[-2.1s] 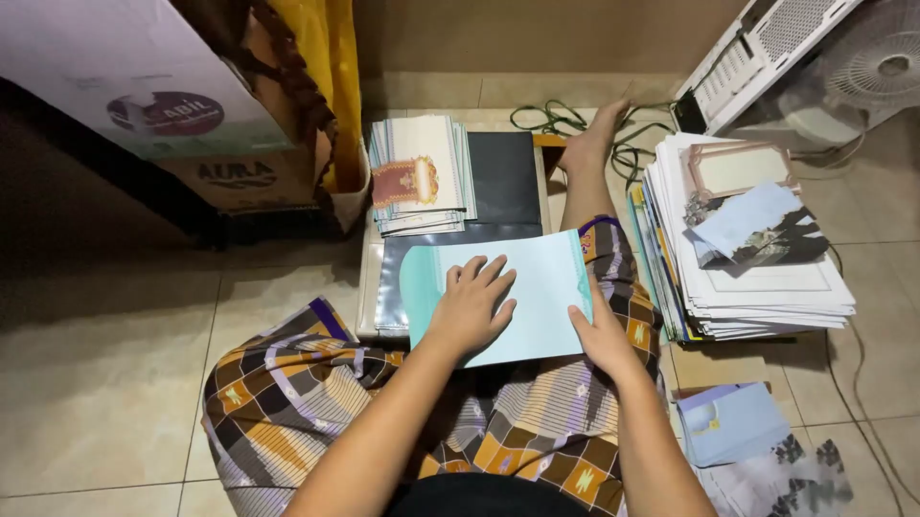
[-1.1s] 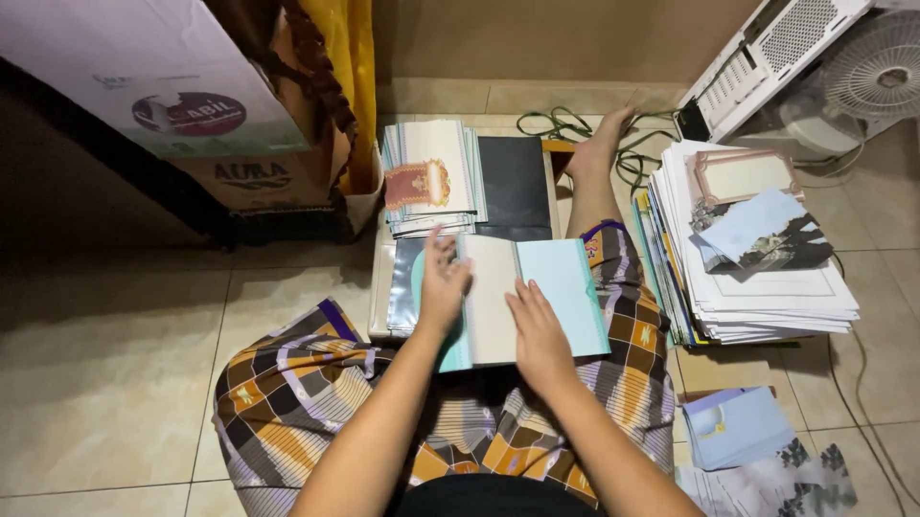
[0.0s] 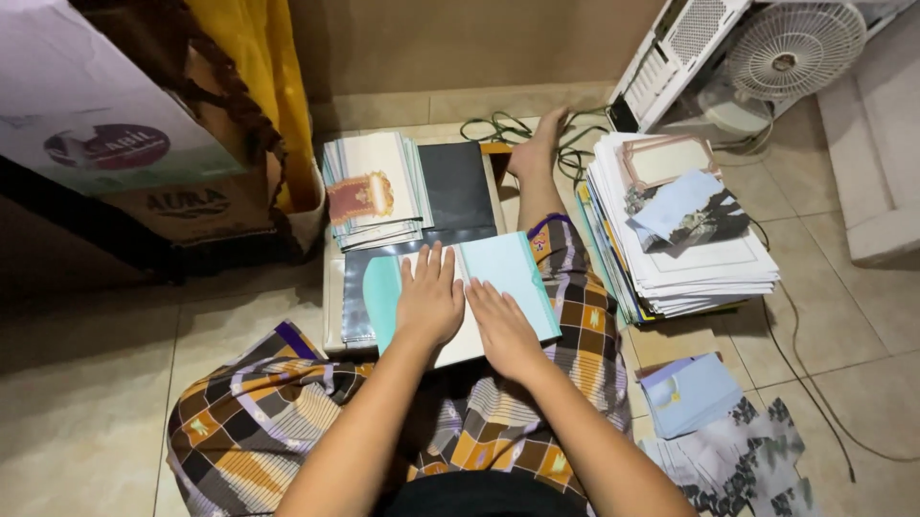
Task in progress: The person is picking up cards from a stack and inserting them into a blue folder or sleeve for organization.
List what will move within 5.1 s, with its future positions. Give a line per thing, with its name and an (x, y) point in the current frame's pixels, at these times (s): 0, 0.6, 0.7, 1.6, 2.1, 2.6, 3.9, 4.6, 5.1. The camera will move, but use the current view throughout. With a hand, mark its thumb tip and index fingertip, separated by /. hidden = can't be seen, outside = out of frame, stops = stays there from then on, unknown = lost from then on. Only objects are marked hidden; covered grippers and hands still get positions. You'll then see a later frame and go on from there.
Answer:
right hand: (483, 317)/(467, 286) (482, 314)/(471, 283) (477, 298)/(468, 268) (477, 283)/(462, 252) (476, 285)/(451, 258) (489, 318)/(469, 287) (491, 320)/(481, 289) (491, 321)/(482, 292) (484, 301)/(472, 274)

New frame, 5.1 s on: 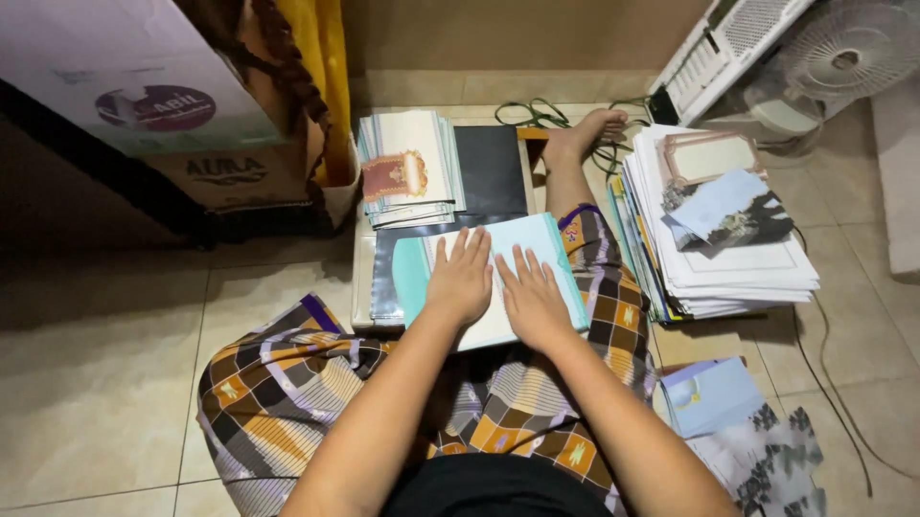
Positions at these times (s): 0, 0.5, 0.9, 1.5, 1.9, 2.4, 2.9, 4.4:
teal and cream invitation card: (471, 287) (466, 285) (464, 286) (475, 262) (468, 286) stops
left hand: (489, 264)/(486, 237) (491, 292)/(491, 262) (481, 292)/(485, 262) (444, 264)/(444, 251) (477, 268)/(475, 241) (483, 277)/(488, 252) (478, 271)/(481, 241) (496, 260)/(497, 232)
right hand: (507, 286)/(497, 258) (510, 287)/(504, 261) (513, 322)/(530, 290) (536, 287)/(564, 244) (508, 297)/(516, 271) (512, 328)/(490, 287) (500, 262)/(482, 229) (512, 310)/(503, 277)

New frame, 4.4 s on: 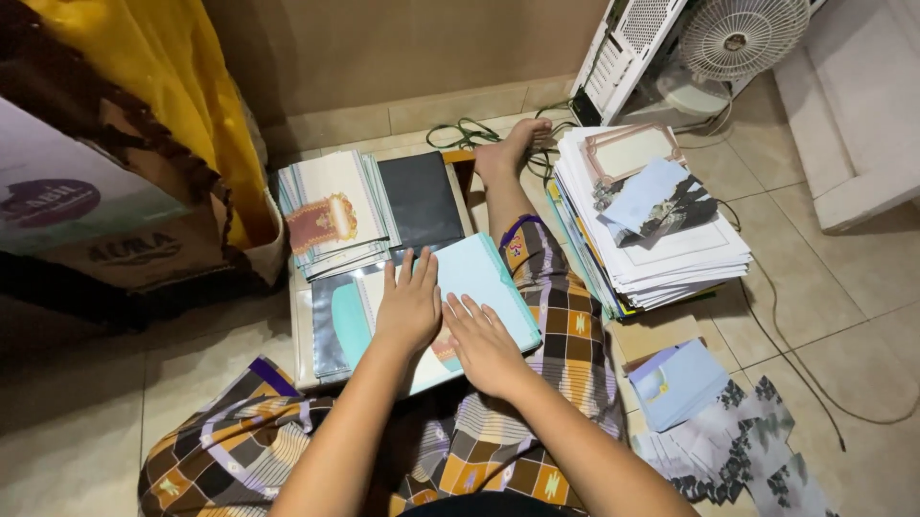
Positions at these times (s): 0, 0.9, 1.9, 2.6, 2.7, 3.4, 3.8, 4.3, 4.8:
left hand: (435, 289)/(433, 260) (423, 315)/(417, 282) (427, 307)/(427, 269) (426, 313)/(417, 281) (425, 313)/(417, 281) (420, 313)/(412, 281) (418, 318)/(412, 281) (419, 317)/(417, 299) (437, 318)/(439, 290)
right hand: (456, 337)/(444, 305) (444, 299)/(414, 269) (463, 344)/(450, 315) (456, 331)/(443, 299) (447, 307)/(433, 274) (445, 301)/(429, 271) (462, 333)/(445, 301) (454, 358)/(447, 316) (472, 331)/(465, 307)

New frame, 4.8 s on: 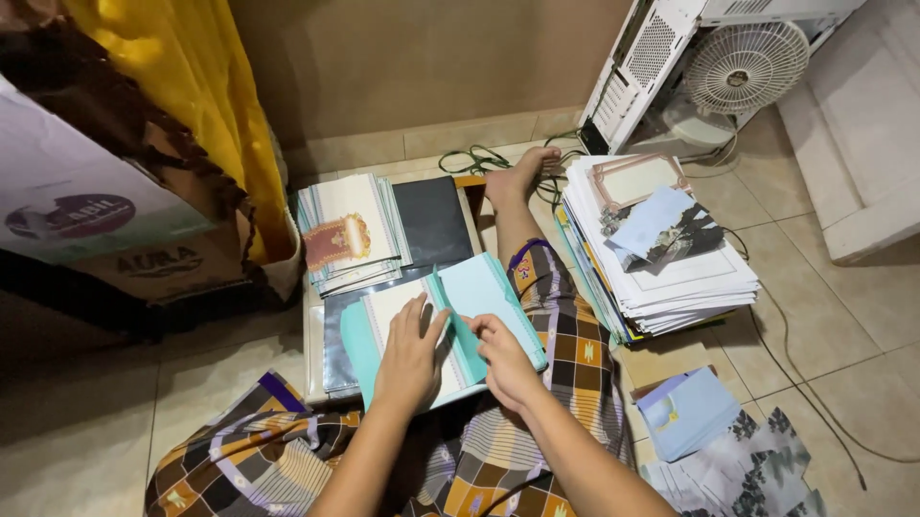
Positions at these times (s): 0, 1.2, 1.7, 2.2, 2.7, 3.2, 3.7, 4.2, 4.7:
left hand: (444, 339)/(447, 311) (422, 335)/(428, 330) (436, 330)/(429, 299) (434, 326)/(424, 296) (427, 330)/(420, 300) stops
right hand: (479, 353)/(473, 329) (475, 321)/(435, 323) (463, 360)/(440, 327) (470, 367)/(455, 333) (440, 328)/(427, 300) (441, 313)/(429, 285) (461, 357)/(442, 327) (457, 349)/(440, 318) (435, 304)/(422, 277)

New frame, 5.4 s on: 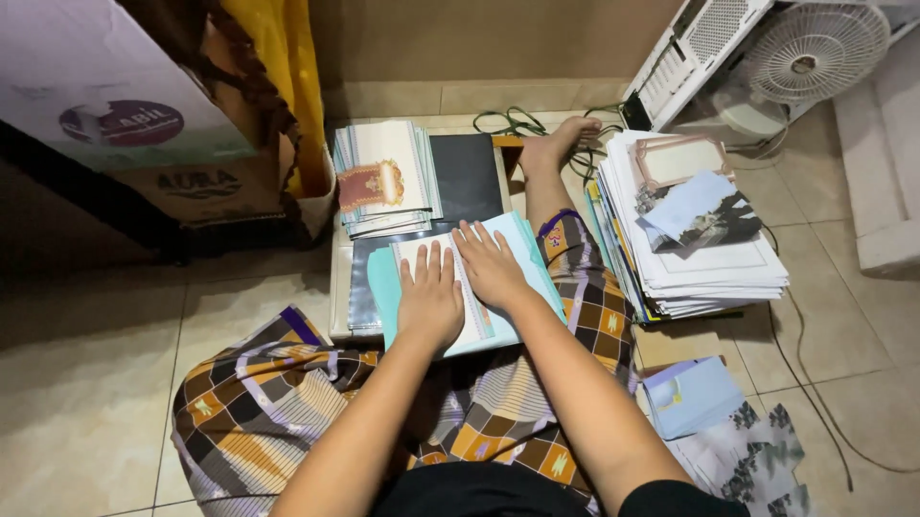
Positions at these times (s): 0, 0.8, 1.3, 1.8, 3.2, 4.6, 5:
teal and cream invitation card: (443, 294) (441, 291) (440, 296) (441, 294) (443, 296) (431, 302) (421, 291)
left hand: (455, 282)/(446, 252) (461, 285)/(449, 251) (464, 287)/(449, 252) (466, 285)/(450, 252) (474, 289)/(459, 257) (493, 347)/(470, 323) (404, 334)/(424, 292)
right hand: (466, 260)/(454, 234) (470, 260)/(461, 233) (482, 303)/(467, 272) (487, 309)/(475, 280) (489, 311)/(481, 281) (504, 271)/(491, 271) (499, 265)/(487, 267)

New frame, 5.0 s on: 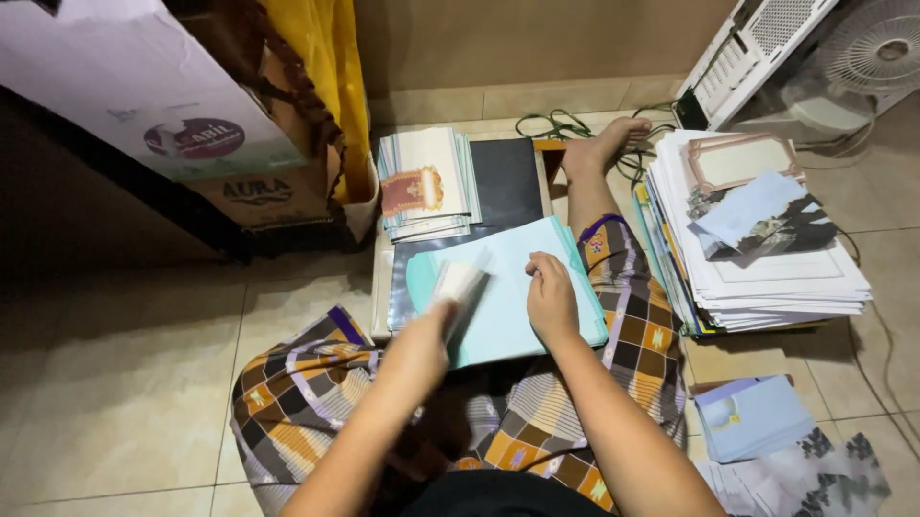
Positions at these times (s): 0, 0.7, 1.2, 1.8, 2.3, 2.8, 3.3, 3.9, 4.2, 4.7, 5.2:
teal and cream invitation card: (457, 297) (432, 169) (428, 177) stops
teal and cream invitation card: (505, 293) (511, 276) (505, 292) (517, 297) (503, 285) (487, 300) (501, 296) stops
left hand: (438, 339)/(460, 298) (421, 195)/(418, 156) (540, 266)/(533, 233) (507, 296)/(511, 291) (502, 293)/(502, 281) (478, 281)/(482, 265) (502, 286)/(501, 256) (502, 278)/(500, 247) stops
right hand: (539, 274)/(526, 275) (539, 278)/(526, 275) (568, 308)/(593, 294) (545, 311)/(545, 277) (498, 370)/(509, 330) (518, 309)/(513, 277) (526, 307)/(509, 278) (531, 304)/(512, 275) (523, 284)/(511, 254) (519, 274)/(510, 246) (524, 281)/(508, 252)

